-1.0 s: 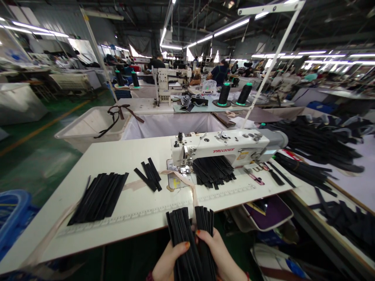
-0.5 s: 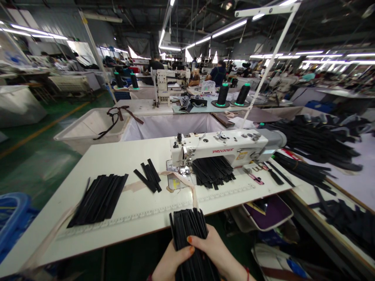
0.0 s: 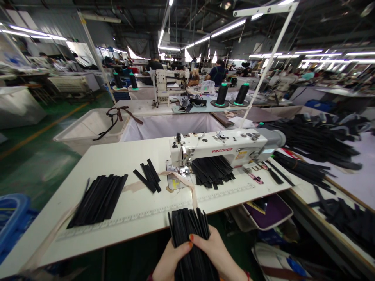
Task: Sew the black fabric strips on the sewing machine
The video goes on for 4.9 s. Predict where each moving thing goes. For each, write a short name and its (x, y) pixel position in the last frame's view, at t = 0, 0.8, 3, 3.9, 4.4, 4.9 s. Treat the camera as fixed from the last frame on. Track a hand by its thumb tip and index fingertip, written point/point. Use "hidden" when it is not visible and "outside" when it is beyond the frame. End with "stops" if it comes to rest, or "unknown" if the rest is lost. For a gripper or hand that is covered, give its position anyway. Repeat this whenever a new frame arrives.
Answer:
bundle of black fabric strips: (190, 240) (191, 239) hidden (187, 235) (179, 239) (178, 240)
right hand: (190, 236)/(190, 231) (188, 236)/(187, 229) (314, 197)/(314, 195) (187, 231)/(189, 226) (197, 218)/(198, 222) (201, 216)/(199, 219)

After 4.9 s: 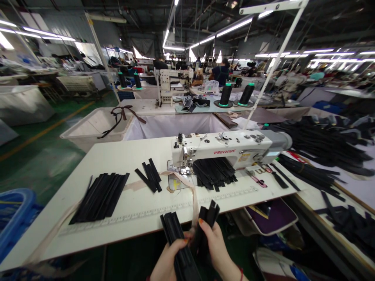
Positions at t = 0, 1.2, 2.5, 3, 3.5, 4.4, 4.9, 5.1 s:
bundle of black fabric strips: (177, 242) (182, 240) hidden hidden (133, 216) (81, 186) hidden hidden
large bunch of black fabric strips: (101, 197) (101, 197) (101, 197) (101, 197) (101, 197) (101, 197) (106, 196) (109, 192)
small bunch of black fabric strips: (151, 176) (151, 176) (151, 176) (151, 176) (151, 176) (152, 161) (120, 189) hidden
handful of black fabric strips: (207, 222) (206, 231) outside outside hidden hidden hidden hidden
left hand: (188, 239)/(188, 235) (191, 237)/(196, 241) unknown
right hand: (201, 218)/(199, 222) (196, 228)/(193, 225) outside outside (214, 216)/(208, 208) (149, 165)/(153, 161) (110, 190)/(114, 187) (107, 184)/(111, 181)

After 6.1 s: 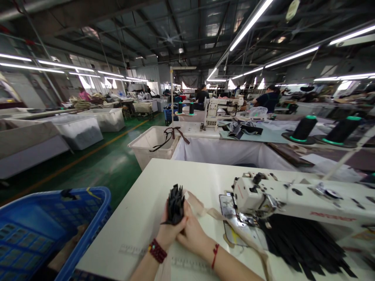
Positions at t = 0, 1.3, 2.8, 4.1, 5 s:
large bunch of black fabric strips: (175, 206) (155, 242) (145, 268) outside outside
beige fabric ribbon: (210, 212) (187, 197) (191, 193) stops
single black fabric strip: hidden (172, 219) (181, 215) outside hidden
left hand: (184, 215)/(174, 197) (142, 234)/(157, 220) (125, 261)/(147, 241) outside outside
right hand: (175, 231)/(179, 197) (179, 185)/(179, 192) (184, 222)/(182, 218) outside outside

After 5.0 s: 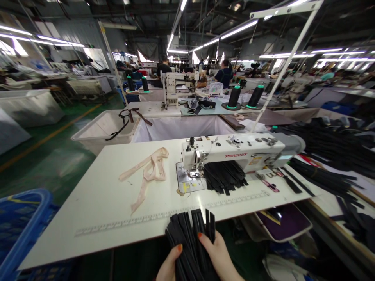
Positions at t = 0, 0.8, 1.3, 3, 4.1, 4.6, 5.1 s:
large bunch of black fabric strips: (190, 244) (188, 243) (186, 244) (192, 238) hidden hidden (206, 228)
left hand: (180, 242)/(188, 236) (182, 246)/(193, 240) (183, 241)/(191, 235) (188, 237)/(192, 229) unknown
right hand: (198, 232)/(197, 234) (189, 239)/(189, 235) (190, 254)/(192, 243) (196, 240)/(197, 244) unknown

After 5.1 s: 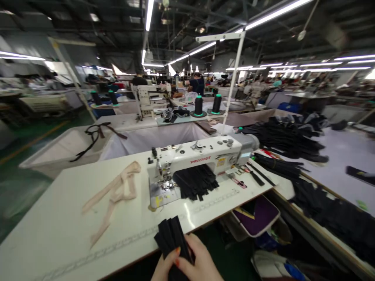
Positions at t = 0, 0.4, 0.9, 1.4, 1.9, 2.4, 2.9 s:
large bunch of black fabric strips: (174, 247) (163, 261) (170, 260) (171, 259) (172, 262) (174, 262) (172, 264)
left hand: (176, 245)/(179, 240) (167, 251)/(169, 247) (168, 255)/(175, 247) (169, 253)/(171, 242) (173, 260)/(173, 242) (172, 261)/(174, 258) (173, 265)/(175, 250)
right hand: (175, 261)/(173, 243) (180, 241)/(181, 244) (173, 261)/(174, 256) (170, 252)/(170, 244) (166, 256)/(167, 245) (184, 239)/(183, 252) (168, 257)/(172, 257)

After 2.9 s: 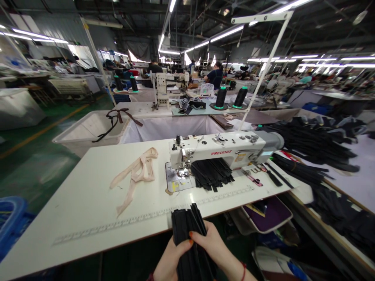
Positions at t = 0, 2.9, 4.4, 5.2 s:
large bunch of black fabric strips: (190, 239) (201, 221) (188, 242) (190, 237)
left hand: (193, 239)/(192, 228) (209, 226)/(207, 222) (195, 248)/(199, 251) (194, 244)/(200, 254)
right hand: (188, 233)/(190, 233) (217, 218)/(210, 213) (187, 237)/(189, 238) (187, 232)/(189, 233)

